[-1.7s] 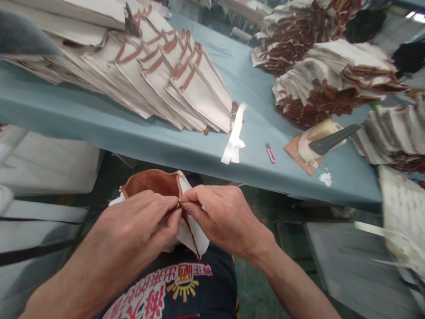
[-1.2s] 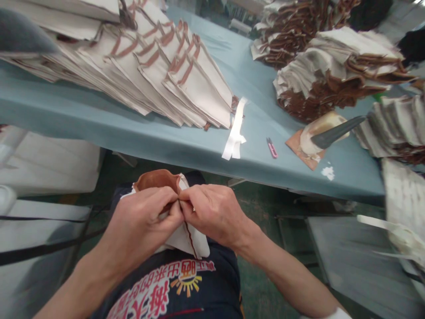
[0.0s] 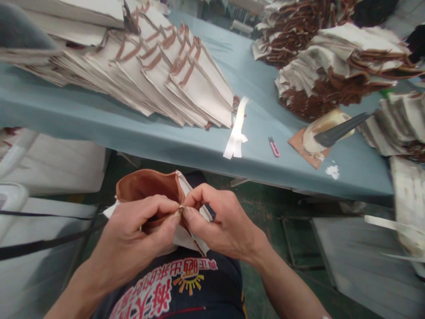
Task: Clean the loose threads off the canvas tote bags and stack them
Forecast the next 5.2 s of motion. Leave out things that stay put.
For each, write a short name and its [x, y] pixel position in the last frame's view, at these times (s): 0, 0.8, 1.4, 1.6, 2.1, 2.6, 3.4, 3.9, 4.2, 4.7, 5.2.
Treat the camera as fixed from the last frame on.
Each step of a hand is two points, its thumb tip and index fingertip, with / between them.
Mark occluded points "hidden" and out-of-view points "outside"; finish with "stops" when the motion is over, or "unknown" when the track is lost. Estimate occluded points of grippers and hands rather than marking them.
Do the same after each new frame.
cream canvas tote bag with brown lining: [171, 213] [172, 210] [171, 220] [171, 221] [165, 221] [143, 241] [139, 236] [154, 245] [153, 245] [153, 249] [148, 230]
left hand: [175, 213]/[179, 226] [172, 207]/[178, 221] [177, 208]/[173, 218] [179, 209]/[174, 218] [161, 205]/[170, 222] [124, 211]/[139, 226] [123, 207]/[135, 211] [109, 216]/[143, 211] [108, 219]/[143, 215] [119, 215]/[138, 214] [138, 201]/[137, 226]
right hand: [186, 211]/[186, 219] [184, 206]/[183, 217] [176, 207]/[185, 210] [179, 206]/[189, 209] [167, 200]/[175, 196] [141, 220]/[132, 202] [140, 207]/[149, 210] [140, 216]/[145, 215] [134, 224]/[143, 221] [130, 218]/[141, 223] [123, 192]/[149, 190]

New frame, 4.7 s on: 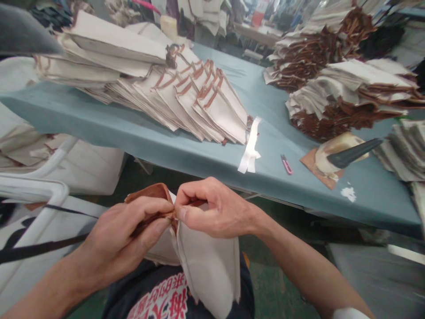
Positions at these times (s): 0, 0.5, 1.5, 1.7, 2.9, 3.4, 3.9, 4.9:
cream canvas tote bag with brown lining: [191, 246] [188, 229] [189, 214] [192, 245] [184, 245] [180, 254] [183, 255] [186, 261]
left hand: [161, 214]/[173, 215] [177, 204]/[173, 226] [187, 215]/[195, 224] [175, 216]/[185, 220] [150, 224]/[166, 235] [170, 227]/[162, 231] [179, 224]/[165, 255] [180, 224]/[144, 251]
right hand: [178, 217]/[185, 221] [175, 194]/[189, 195] [188, 236]/[179, 198] [179, 225]/[190, 219] [172, 228]/[184, 225] [185, 231]/[193, 236] [161, 243]/[199, 236] [190, 221]/[200, 243]

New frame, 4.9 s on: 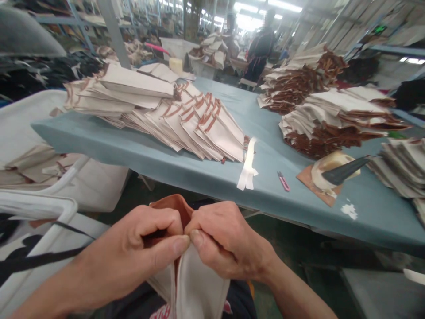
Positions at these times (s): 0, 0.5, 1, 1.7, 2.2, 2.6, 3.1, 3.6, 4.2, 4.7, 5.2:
cream canvas tote bag with brown lining: [187, 270] [191, 261] [190, 244] [191, 255] [195, 257] [195, 260] [196, 263] [198, 262] [185, 233] [184, 217] [196, 214]
right hand: [192, 234]/[200, 254] [193, 229]/[195, 232] [201, 218]/[209, 222] [183, 223]/[192, 224] [182, 250]/[204, 232] [189, 239]/[205, 237] [191, 239]/[206, 232] [189, 226]/[197, 220] [186, 221]/[195, 233] [207, 232]/[210, 232] [241, 184]/[239, 184]

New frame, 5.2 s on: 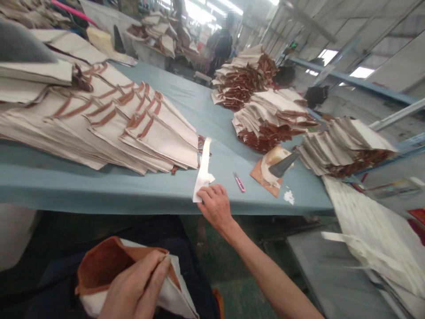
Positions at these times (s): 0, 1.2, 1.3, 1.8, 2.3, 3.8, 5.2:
cream canvas tote bag with brown lining: [129, 270] [182, 227] [182, 227] [182, 227] [182, 227] outside outside
white fabric strip: [203, 170] [212, 151] [213, 148] [215, 144] [226, 87] [94, 299] outside
left hand: [167, 267]/[169, 276] [194, 201]/[199, 188] [194, 201]/[199, 188] [193, 202]/[198, 189] [196, 197]/[199, 185] outside/[114, 291] outside
right hand: [197, 198]/[195, 199] [226, 115]/[224, 117] [227, 109]/[225, 112] [232, 99]/[230, 100] [228, 70]/[228, 82] [156, 258]/[162, 255] [102, 315]/outside

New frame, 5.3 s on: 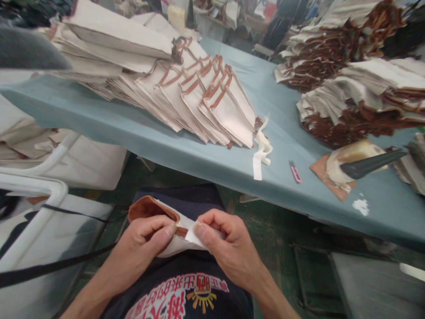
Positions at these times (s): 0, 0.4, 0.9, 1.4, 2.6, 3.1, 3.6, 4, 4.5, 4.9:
cream canvas tote bag with brown lining: [174, 230] [177, 239] [172, 244] [163, 235] [160, 227] [167, 225] [178, 253] [189, 252] [189, 248] [189, 248]
white fabric strip: [194, 234] [189, 243] [184, 243] [191, 239] [190, 252] [195, 251] [196, 264] [203, 276] stops
left hand: [179, 227]/[165, 254] [183, 222]/[165, 254] [179, 229]/[159, 260] [175, 228]/[181, 252] [174, 237]/[186, 245] [178, 233]/[189, 234] [172, 239]/[187, 244] [192, 248]/[189, 252] [174, 247]/[175, 259] [174, 251]/[188, 259]
right hand: [193, 225]/[195, 240] [190, 231]/[189, 246] [185, 232]/[182, 242] [175, 229]/[185, 234] [179, 231]/[189, 235] [191, 227]/[192, 228] [216, 229]/[217, 233] [185, 258]/[192, 248] [185, 259]/[197, 257] [181, 256]/[195, 255]

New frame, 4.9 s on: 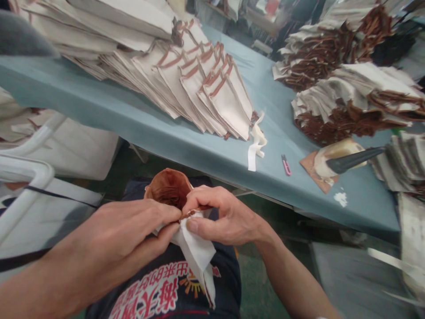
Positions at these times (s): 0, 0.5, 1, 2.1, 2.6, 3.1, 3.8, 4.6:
white fabric strip: [197, 246] [188, 246] [191, 243] [193, 245] [191, 246] [185, 247] [184, 246] [189, 240]
left hand: [172, 225]/[184, 234] [169, 217]/[165, 235] [171, 221]/[163, 228] [167, 218]/[176, 227] [161, 218]/[159, 238] [164, 221]/[156, 237] [166, 222]/[160, 238] [179, 216]/[175, 230]
right hand: [179, 228]/[191, 229] [181, 220]/[185, 224] [182, 223]/[185, 221] [183, 226]/[180, 227] [183, 228]/[182, 229] [177, 228]/[177, 228] [177, 230]/[179, 229] [182, 220]/[183, 213]

